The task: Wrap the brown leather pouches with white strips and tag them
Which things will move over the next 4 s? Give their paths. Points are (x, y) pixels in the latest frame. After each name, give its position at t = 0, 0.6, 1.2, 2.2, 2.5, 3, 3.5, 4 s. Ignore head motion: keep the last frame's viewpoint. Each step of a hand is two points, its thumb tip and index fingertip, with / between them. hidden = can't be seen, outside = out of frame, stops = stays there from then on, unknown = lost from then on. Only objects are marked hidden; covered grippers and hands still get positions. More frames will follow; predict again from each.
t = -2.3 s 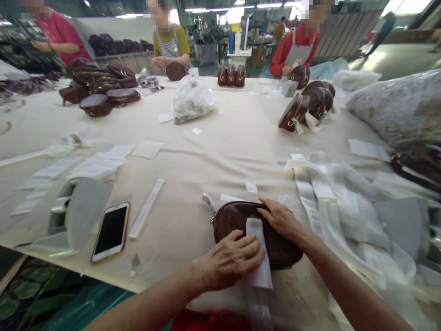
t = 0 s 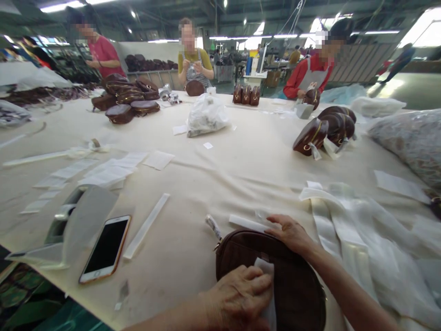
long translucent white strip: (262, 215) (262, 215) (262, 215) (254, 210) (265, 211) (263, 258) (265, 266) (267, 267)
left hand: outside/(273, 289) (271, 308)/(271, 289) (275, 326)/(269, 290) outside/(268, 293) outside/(267, 296) (273, 329)/(262, 310) outside/(265, 305) outside/(267, 299)
right hand: (270, 228)/(267, 221) (264, 233)/(262, 238) (253, 240)/(250, 240) (259, 223)/(265, 227) (262, 231)/(263, 236) (276, 275)/(260, 266) (271, 299)/(256, 287) (271, 311)/(258, 300)

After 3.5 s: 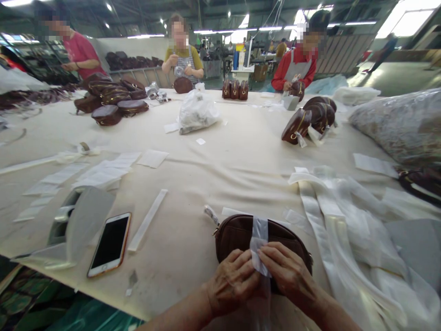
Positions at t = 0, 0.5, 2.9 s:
brown leather pouch: (263, 252) (263, 249) (265, 235)
long translucent white strip: (260, 239) (261, 240) (272, 232)
left hand: (268, 294)/(262, 271) (267, 295)/(263, 265) (263, 266)/(275, 266)
right hand: (265, 264)/(253, 257) (266, 273)/(255, 267) (299, 304)/(288, 287)

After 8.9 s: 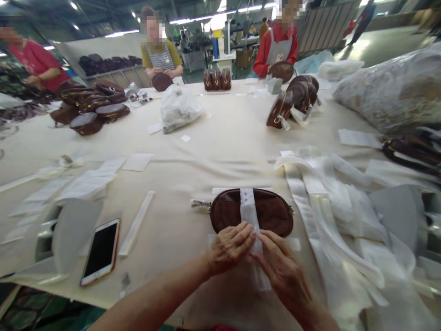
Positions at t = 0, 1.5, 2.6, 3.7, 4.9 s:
short white padding sheet: (251, 226) (250, 225) (251, 222) (249, 217) hidden
right hand: (261, 254)/(257, 239) (266, 292)/(253, 288) (254, 223)/(250, 229) (249, 217)/(255, 225) unknown

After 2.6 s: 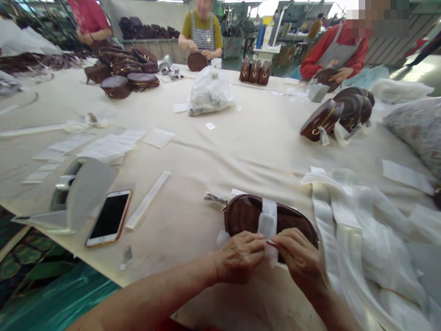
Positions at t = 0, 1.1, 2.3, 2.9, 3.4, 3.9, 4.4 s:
brown leather pouch: (270, 227) (274, 227) (274, 230) (275, 230) (265, 226) (262, 225) (266, 229)
long translucent white strip: (268, 223) (272, 221) (278, 233) (276, 230) (267, 225) (263, 224) (265, 228)
left hand: (256, 266)/(268, 256) (267, 261)/(274, 252) (259, 254)/(278, 255) (262, 259)/(276, 255) (264, 262)/(272, 254) stops
right hand: (278, 240)/(271, 245) (269, 230)/(272, 240) unknown

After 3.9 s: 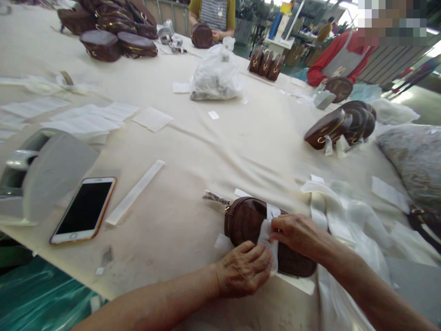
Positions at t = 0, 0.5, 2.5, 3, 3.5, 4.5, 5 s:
right hand: (273, 233)/(278, 239) (276, 221)/(278, 221) outside outside unknown

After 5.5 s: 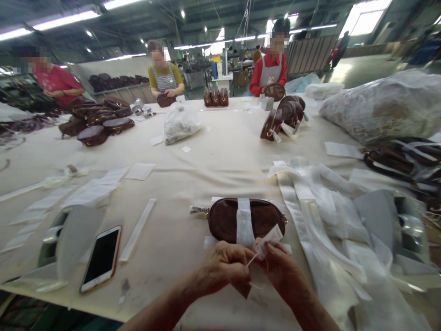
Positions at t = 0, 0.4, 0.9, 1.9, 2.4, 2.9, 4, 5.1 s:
hang tag with string: (245, 280) (234, 246) (251, 262) (240, 272) (218, 275) hidden (201, 207) (206, 212)
left hand: (248, 274)/(246, 280) (233, 239)/(231, 246) (247, 245)/(240, 254) (252, 260)/(246, 273) (224, 259)/(223, 262) (204, 225)/(206, 222) (208, 219)/(213, 211) (206, 218)/(207, 214)
right hand: (268, 246)/(264, 246) (279, 263)/(280, 259) (268, 269)/(266, 272) (270, 283)/(263, 266) unknown

